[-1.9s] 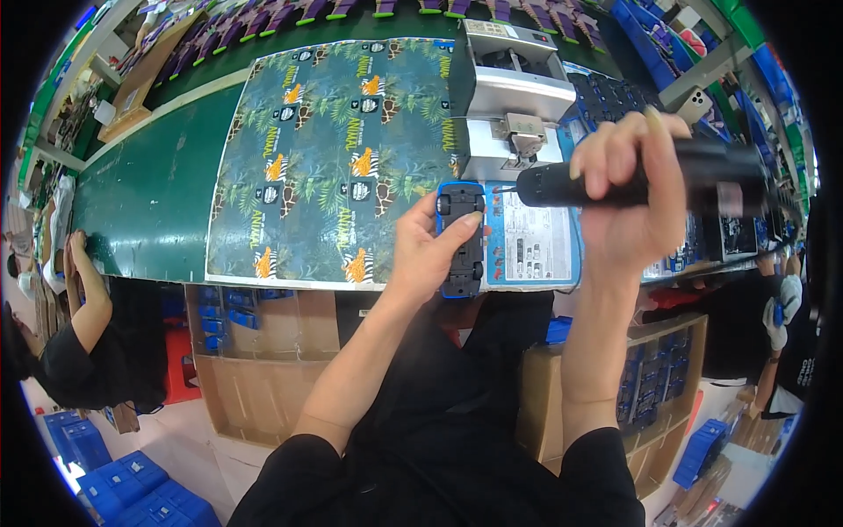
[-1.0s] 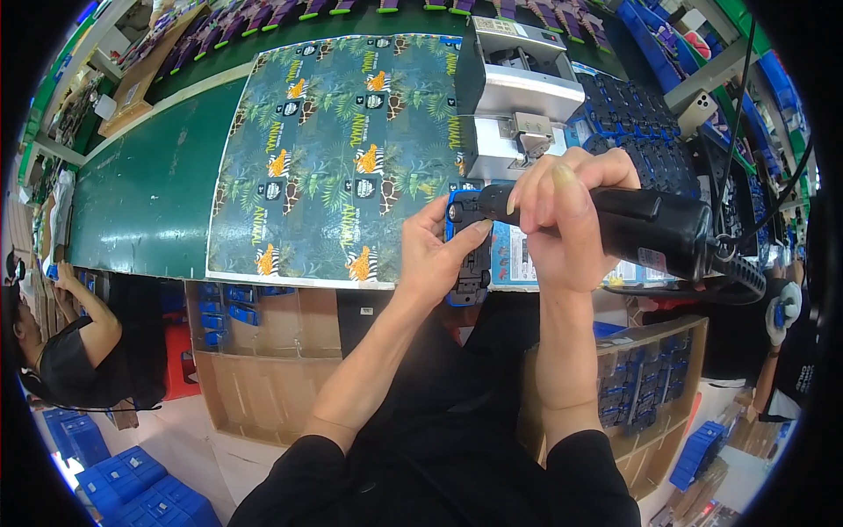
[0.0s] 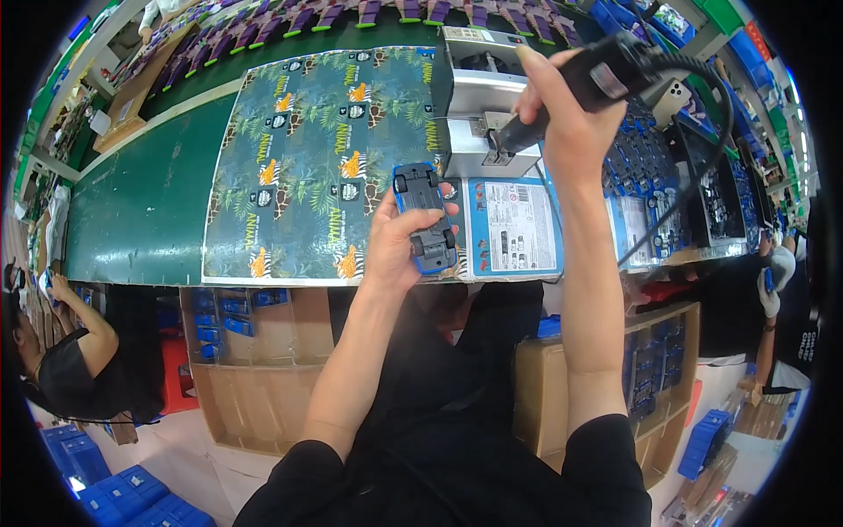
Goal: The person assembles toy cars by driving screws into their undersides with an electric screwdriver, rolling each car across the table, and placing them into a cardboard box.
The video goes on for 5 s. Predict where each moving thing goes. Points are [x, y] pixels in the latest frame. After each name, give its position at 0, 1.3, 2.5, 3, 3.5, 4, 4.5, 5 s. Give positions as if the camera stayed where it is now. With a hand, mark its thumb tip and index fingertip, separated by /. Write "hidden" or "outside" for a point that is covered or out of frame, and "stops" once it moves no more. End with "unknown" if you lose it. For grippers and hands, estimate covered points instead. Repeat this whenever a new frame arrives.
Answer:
black electric screwdriver: [573, 92] [529, 237] [561, 236] [558, 225] [557, 224] [639, 312] [642, 314] [687, 300]
blue toy car: [424, 219] [339, 265] [386, 264] [261, 223] [129, 208] [103, 200] stops
blue toy car: hidden hidden hidden hidden hidden [591, 164] [580, 159] [498, 220]
left hand: [438, 215]/[430, 180] [462, 208]/[456, 175] [372, 174]/[421, 174] [404, 219]/[391, 151] [201, 233]/[161, 208] [556, 228]/[558, 193] [589, 167]/[565, 129] [495, 200]/[489, 177]
right hand: [526, 61]/[535, 78] [529, 229]/[528, 227] [517, 218]/[530, 214] [541, 200]/[546, 197] [549, 201]/[552, 199] [592, 310]/[606, 295] [599, 335]/[616, 311] [673, 286]/[675, 277]

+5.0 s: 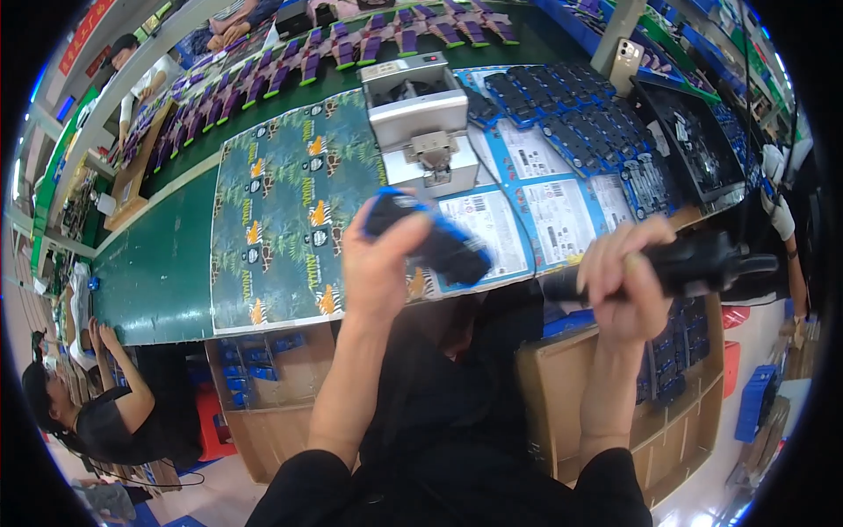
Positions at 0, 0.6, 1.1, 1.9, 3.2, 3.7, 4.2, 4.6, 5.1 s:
black electric screwdriver: [645, 271] [447, 90] [478, 107] [476, 222] [481, 111] [450, 141] [429, 251] [419, 276] [426, 278]
blue toy car: [427, 237] [367, 276] [381, 279] [380, 280] [330, 255] [332, 262] [328, 263] [325, 262] [320, 265]
left hand: [423, 219]/[419, 198] [378, 245]/[391, 241] [405, 252]/[405, 243] [415, 252]/[415, 243] [362, 238]/[364, 218] [388, 253]/[369, 220] [393, 253]/[375, 221] [395, 251]/[382, 222] [363, 227]/[384, 217]
right hand: [621, 260]/[627, 248] [384, 99]/[405, 100] [440, 73]/[450, 77] [486, 183]/[483, 172] [463, 73]/[465, 77] [409, 112]/[425, 120] [409, 235]/[414, 232] [375, 295]/[407, 276] [407, 287]/[416, 264]

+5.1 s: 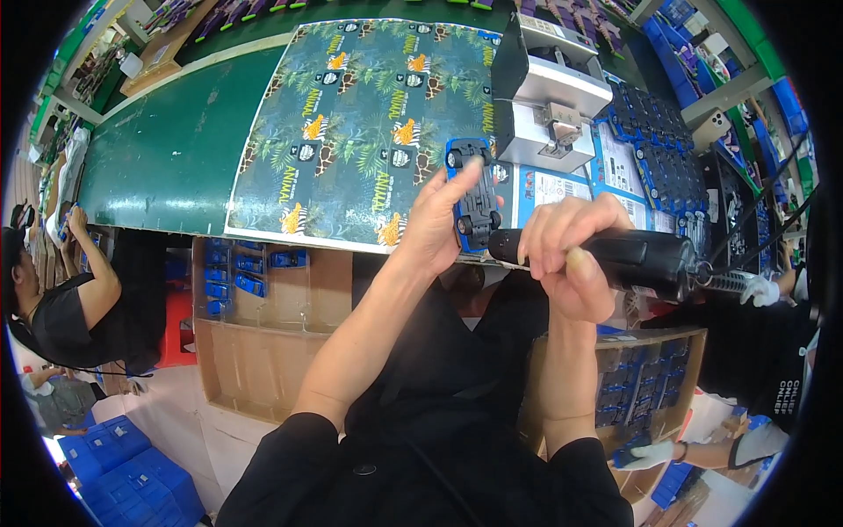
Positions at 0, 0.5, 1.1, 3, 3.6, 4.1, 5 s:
black electric screwdriver: [595, 256] [643, 213] [637, 219] [636, 103] [626, 173] [607, 181] [642, 100]
blue toy car: [473, 195] [352, 168] [119, 134] hidden hidden hidden hidden
blue toy car: hidden hidden hidden [476, 208] [482, 212] [479, 217] [449, 180]
left hand: [467, 168]/[484, 165] [425, 184]/[419, 127] [398, 207]/[398, 168] [486, 181]/[485, 172] [502, 194]/[496, 175] [502, 198]/[494, 179] [465, 191]/[451, 147]
right hand: [581, 259]/[579, 237] [632, 184]/[633, 188] [626, 197]/[635, 192] [597, 66]/[609, 84] [611, 137]/[618, 131] [571, 141]/[581, 152] [605, 56]/[608, 74]

